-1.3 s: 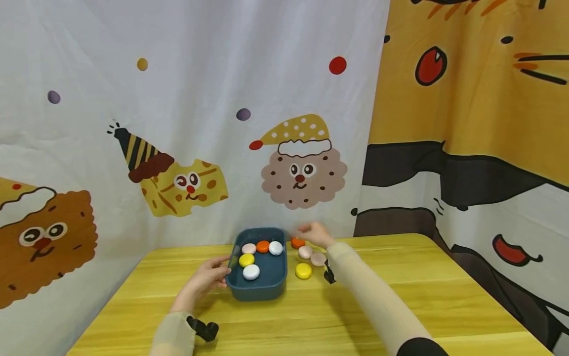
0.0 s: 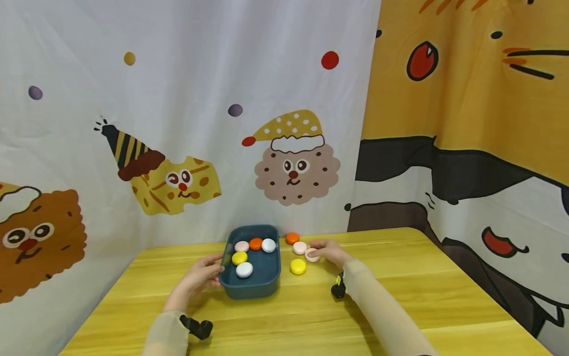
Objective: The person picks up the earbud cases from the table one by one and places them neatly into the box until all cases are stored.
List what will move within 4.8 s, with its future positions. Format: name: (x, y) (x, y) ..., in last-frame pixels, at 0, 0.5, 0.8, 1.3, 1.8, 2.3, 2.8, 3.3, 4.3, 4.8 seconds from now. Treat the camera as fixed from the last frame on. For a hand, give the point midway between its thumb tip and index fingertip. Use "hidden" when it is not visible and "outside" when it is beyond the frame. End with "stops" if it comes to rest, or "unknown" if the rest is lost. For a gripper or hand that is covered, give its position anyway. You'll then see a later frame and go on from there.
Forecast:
pink round earbud case: (312, 254) (312, 255) (312, 254) (313, 250) (313, 244) (311, 238) (310, 233) (308, 229) (304, 222) (300, 220)
right hand: (311, 250) (310, 254) (310, 255) (312, 250) (312, 245) (310, 237) (308, 233) (307, 228) (304, 222) (299, 219)

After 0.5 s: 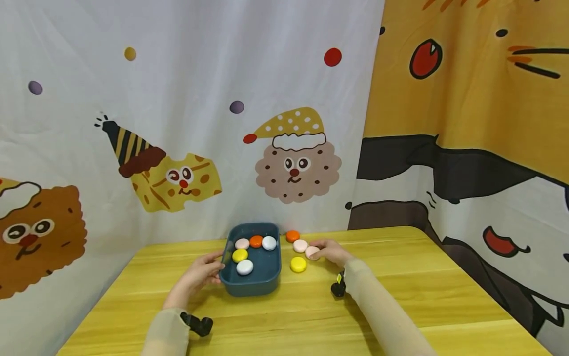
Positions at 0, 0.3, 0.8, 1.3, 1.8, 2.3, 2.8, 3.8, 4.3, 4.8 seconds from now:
pink round earbud case: (312, 253) (313, 253) (314, 248) (313, 243) (312, 237) (310, 231) (308, 227) (305, 221) (301, 218) (295, 217)
right hand: (311, 252) (311, 253) (313, 248) (313, 243) (311, 236) (309, 231) (308, 227) (305, 220) (300, 217) (293, 217)

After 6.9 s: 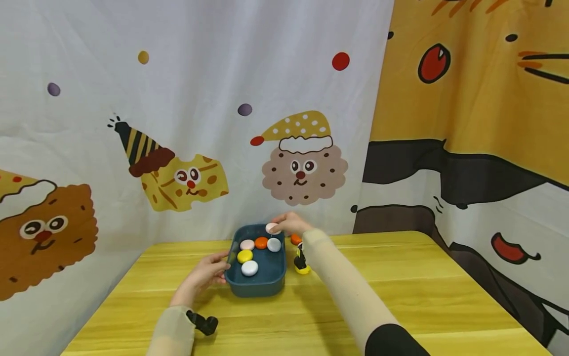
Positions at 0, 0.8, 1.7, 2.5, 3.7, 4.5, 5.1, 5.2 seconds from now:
pink round earbud case: (273, 228) (266, 231) (261, 238) (261, 253) stops
right hand: (270, 228) (264, 231) (260, 238) (261, 237) (303, 243) (304, 256) (301, 262) (302, 263)

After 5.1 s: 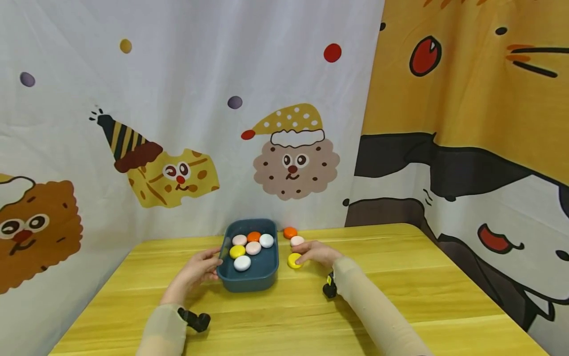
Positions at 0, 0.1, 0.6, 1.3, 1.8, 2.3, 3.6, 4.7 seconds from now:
yellow round earbud case: (295, 261) (295, 261) (296, 261) (296, 261) (296, 260) (295, 261) (294, 250) (289, 231)
right hand: (294, 257) (294, 257) (295, 259) (295, 260) (295, 260) (295, 261) (294, 250) (288, 230)

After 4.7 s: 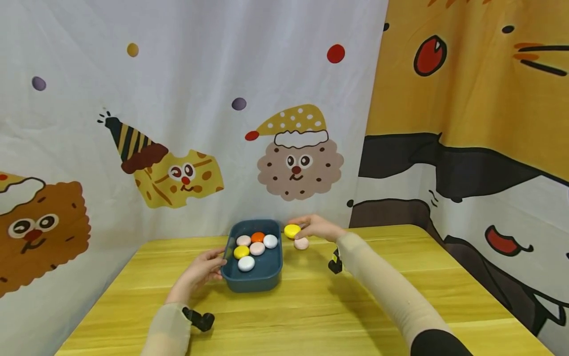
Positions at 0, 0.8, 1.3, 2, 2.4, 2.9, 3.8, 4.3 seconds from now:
yellow round earbud case: (293, 231) (280, 231) (276, 235) (269, 240) (270, 255) stops
right hand: (292, 231) (279, 231) (274, 235) (266, 242) (268, 238) (286, 228) (299, 242) (297, 245)

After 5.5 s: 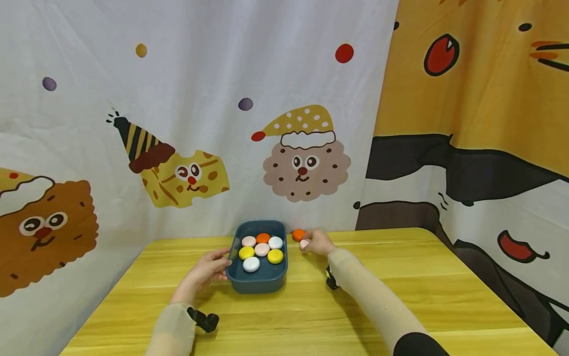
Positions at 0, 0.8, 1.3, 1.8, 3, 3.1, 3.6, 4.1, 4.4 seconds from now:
pink round earbud case: (306, 244) (307, 239) (308, 232) (309, 225) (308, 224) (307, 225) (301, 226) (293, 228) (287, 231)
right hand: (303, 248) (304, 242) (307, 233) (309, 225) (307, 224) (306, 225) (299, 227) (291, 231) (285, 233)

